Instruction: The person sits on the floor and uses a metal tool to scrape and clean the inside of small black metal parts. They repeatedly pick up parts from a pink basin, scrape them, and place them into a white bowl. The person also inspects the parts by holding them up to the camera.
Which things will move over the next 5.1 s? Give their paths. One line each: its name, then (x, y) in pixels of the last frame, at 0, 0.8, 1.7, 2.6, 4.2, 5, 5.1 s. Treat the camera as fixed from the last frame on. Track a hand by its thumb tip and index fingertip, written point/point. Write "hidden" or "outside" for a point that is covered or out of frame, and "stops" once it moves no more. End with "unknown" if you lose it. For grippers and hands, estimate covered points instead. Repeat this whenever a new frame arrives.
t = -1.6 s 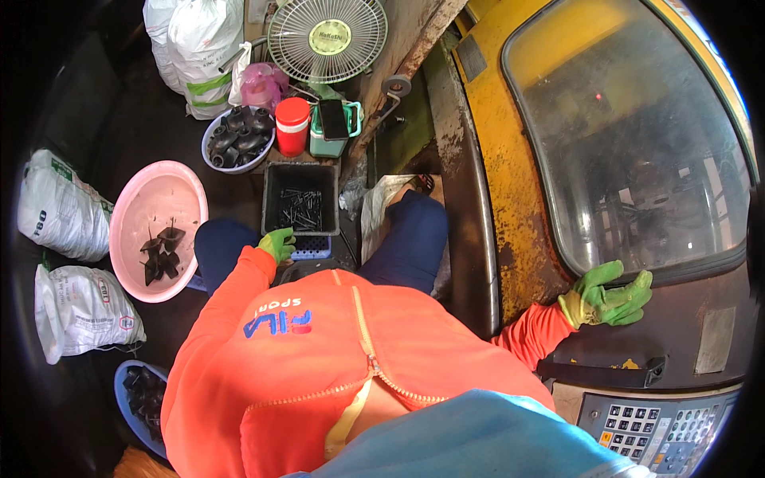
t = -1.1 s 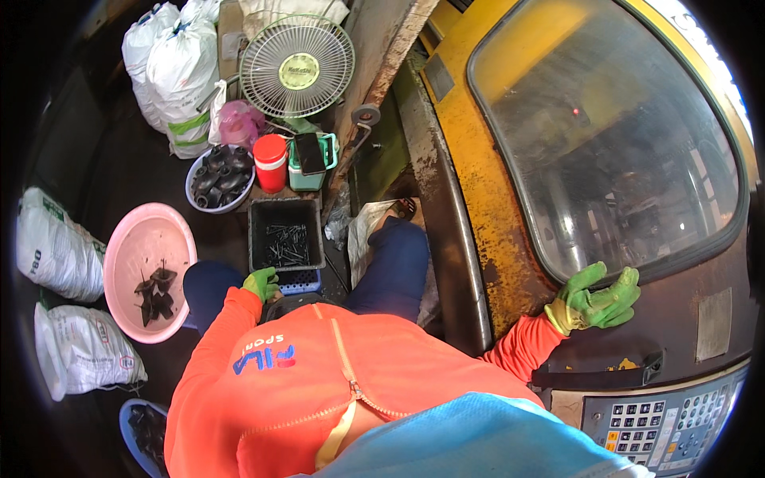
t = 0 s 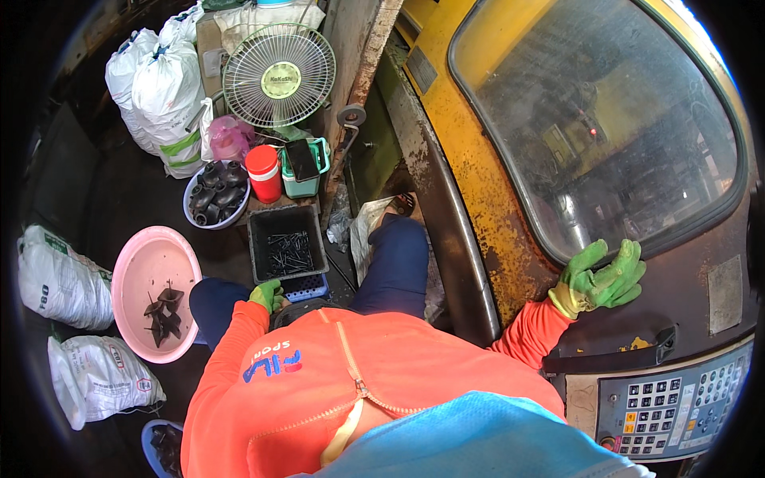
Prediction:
small scraping knife with dark handle: hidden hidden hidden hidden (363, 163) (350, 185) (350, 187)
left hand: (278, 281)/(279, 290) (278, 283)/(279, 292) (212, 247)/(233, 236) (323, 194)/(314, 184) (332, 176)/(333, 177) (232, 231)/(218, 230) (233, 230)/(221, 230)
right hand: (614, 244)/(629, 241) (613, 246)/(627, 240) (555, 237)/(576, 224) (350, 152)/(353, 140) (360, 169)/(364, 171) (352, 190)/(353, 185) (351, 192)/(352, 186)

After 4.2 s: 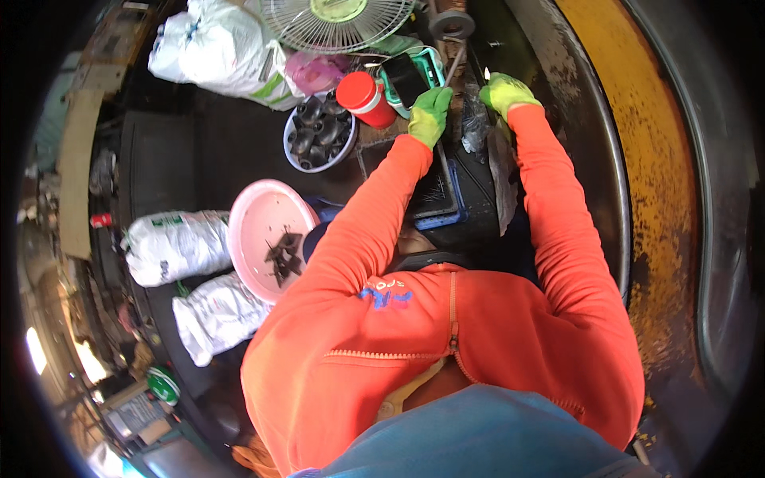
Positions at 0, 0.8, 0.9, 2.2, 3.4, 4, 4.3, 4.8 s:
small pale lavender bowl of black parts: (320, 133) (325, 134) (325, 133) (359, 176) (379, 180) stops
black horn-shaped part with square flange: hidden hidden hidden hidden (335, 121) (352, 123) (320, 124) (367, 233)
black horn-shaped part with square flange: hidden hidden hidden (369, 189) (406, 196) (406, 196) (406, 196) hidden
small scraping knife with dark handle: (488, 78) (475, 109) (476, 111) (488, 131) (489, 148) (484, 165) (469, 147) (419, 191)
left hand: (450, 97)/(452, 97) (347, 160)/(333, 160) (349, 158)/(337, 159) (375, 221)/(371, 207) (341, 152)/(323, 150) (352, 119)/(344, 117) (328, 126)/(316, 118) (396, 240)/(356, 202)
right hand: (485, 86)/(492, 87) (477, 117)/(479, 107) (477, 120)/(478, 108) (484, 141)/(481, 130) (485, 157)/(491, 138) (489, 170)/(486, 157) (467, 156)/(464, 141) (407, 198)/(395, 191)

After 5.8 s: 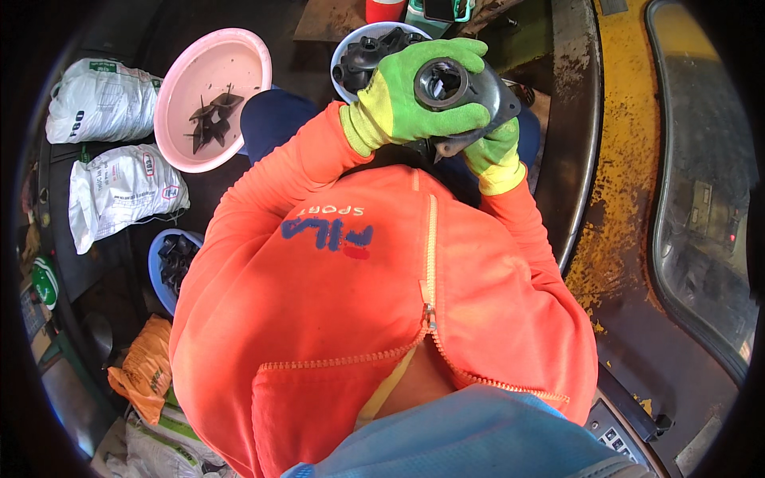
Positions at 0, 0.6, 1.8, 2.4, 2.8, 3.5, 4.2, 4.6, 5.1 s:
black horn-shaped part with square flange: (460, 96) (470, 89) (461, 103) (450, 121) (455, 131) (462, 106) (454, 108) (464, 106) (441, 133)
left hand: (476, 122)/(475, 67) (458, 116)/(482, 71) (479, 124)/(490, 81) (454, 149)/(482, 112) (424, 166)/(493, 140) (471, 130)/(488, 91) (450, 139)/(491, 104) (476, 132)/(493, 88) (443, 165)/(478, 134)
right hand: (455, 131)/(455, 63) (433, 115)/(442, 67) (411, 128)/(443, 65) (418, 162)/(417, 107) (416, 130)/(428, 80) (425, 128)/(434, 80) (416, 138)/(427, 83) (459, 118)/(451, 68) (415, 176)/(410, 113)

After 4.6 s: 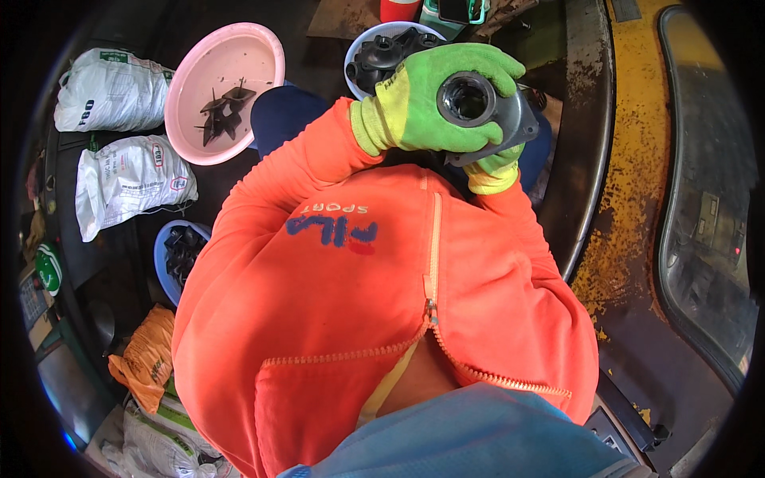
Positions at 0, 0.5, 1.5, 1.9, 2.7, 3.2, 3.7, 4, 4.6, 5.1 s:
black horn-shaped part with square flange: (478, 109) (455, 134) (453, 120) (443, 173) (468, 119) (418, 56) (455, 73) (428, 80) (408, 85) (397, 93)
small scraping knife with dark handle: hidden hidden hidden hidden hidden (460, 105) (512, 76) (481, 72) (456, 83) (446, 86)
left hand: (489, 135)/(508, 92) (456, 167)/(491, 137) (461, 150)/(488, 112) (433, 200)/(480, 182) (475, 145)/(499, 108) (444, 77)/(472, 60) (452, 61)/(437, 27) (387, 34)/(441, 37) (380, 32)/(437, 51) (392, 50)/(431, 51)
right hand: (473, 120)/(466, 70) (426, 177)/(424, 113) (421, 155)/(430, 95) (422, 170)/(422, 126) (478, 137)/(453, 80) (475, 100)/(441, 111) (501, 70)/(489, 53) (466, 69)/(467, 53) (463, 95)/(455, 72) (453, 99)/(443, 75)

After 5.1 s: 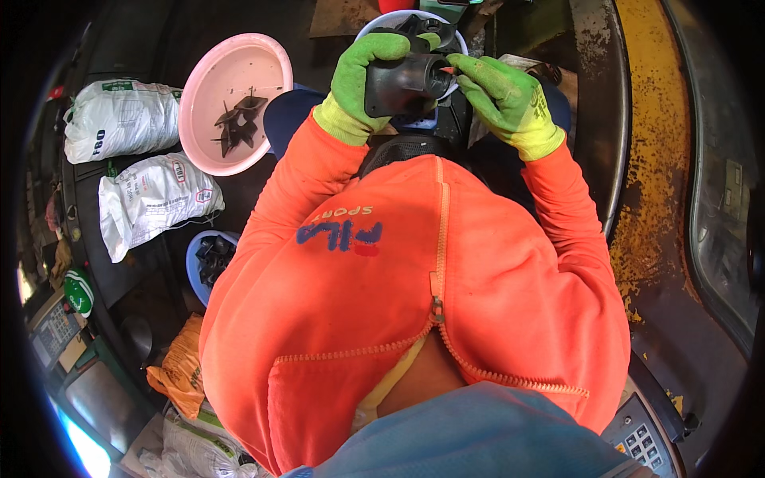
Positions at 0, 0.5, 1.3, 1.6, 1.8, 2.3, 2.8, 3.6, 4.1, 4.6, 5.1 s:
black horn-shaped part with square flange: (404, 84) (410, 67) (410, 46) (413, 54) (411, 58) (425, 64) (394, 54) (397, 33) (405, 48) (323, 30) (232, 263)
small scraping knife with dark handle: (453, 71) (452, 73) (445, 81) (458, 110) (469, 100) (470, 66) (452, 50) (445, 63) (446, 80) hidden hidden
left hand: (391, 41)/(432, 36) (392, 47)/(436, 18) (429, 76)/outside (433, 92)/outside (432, 80)/outside (366, 53)/(436, 14) (371, 45)/(408, 5) (414, 66)/outside (423, 89)/outside (284, 32)/outside (239, 253)/(234, 259)
right hand: (463, 82)/(448, 59) (458, 90)/(450, 64) (449, 89)/(430, 78) (463, 91)/(428, 99) (473, 72)/(436, 95) (466, 59)/(446, 34) (460, 61)/(451, 40) (446, 80)/(436, 56) (452, 81)/(422, 79) (470, 39)/(466, 33) (469, 58)/(469, 65)

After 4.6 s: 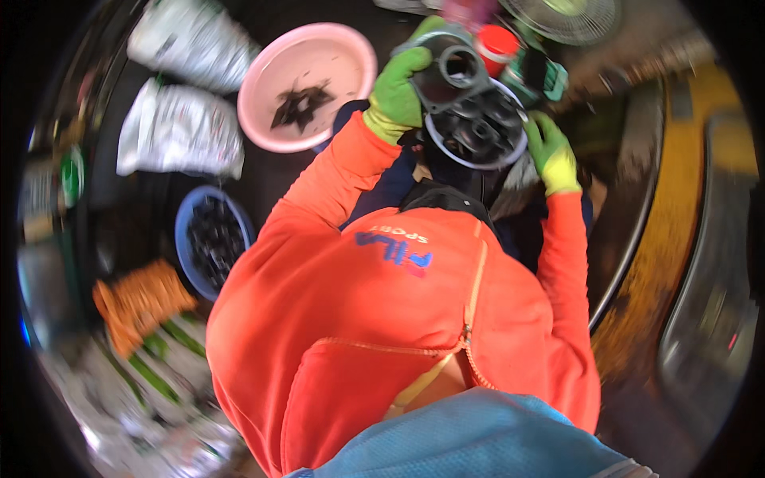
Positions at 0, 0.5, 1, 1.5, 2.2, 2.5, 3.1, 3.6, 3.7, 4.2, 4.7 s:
black horn-shaped part with square flange: (445, 68) (229, 231) hidden hidden hidden hidden hidden hidden hidden hidden hidden
black horn-shaped part with square flange: (478, 135) (478, 135) (478, 135) (478, 135) (494, 132) (535, 149) (536, 164) (518, 194) (523, 178) (541, 165) (525, 181)
small scraping knife with dark handle: hidden hidden hidden (550, 148) (522, 154) hidden hidden hidden hidden hidden hidden
left hand: (419, 53)/(443, 27) (241, 224)/(232, 228) (278, 164)/(280, 158) (386, 75)/(385, 60) (501, 145)/(495, 114) (526, 166)/(545, 117) (545, 191)/(557, 149) (497, 221)/(538, 204) (505, 201)/(548, 190) (545, 183)/(560, 147) (524, 203)/(547, 176)
right hand: (540, 129)/(537, 122) (527, 142)/(524, 149) (532, 155)/(528, 163) (549, 155)/(545, 146) (522, 157)/(520, 148) (508, 147)/(527, 122) (528, 159)/(528, 124) (489, 192)/(504, 151) (489, 181)/(509, 141) (526, 156)/(529, 129) (497, 190)/(501, 156)

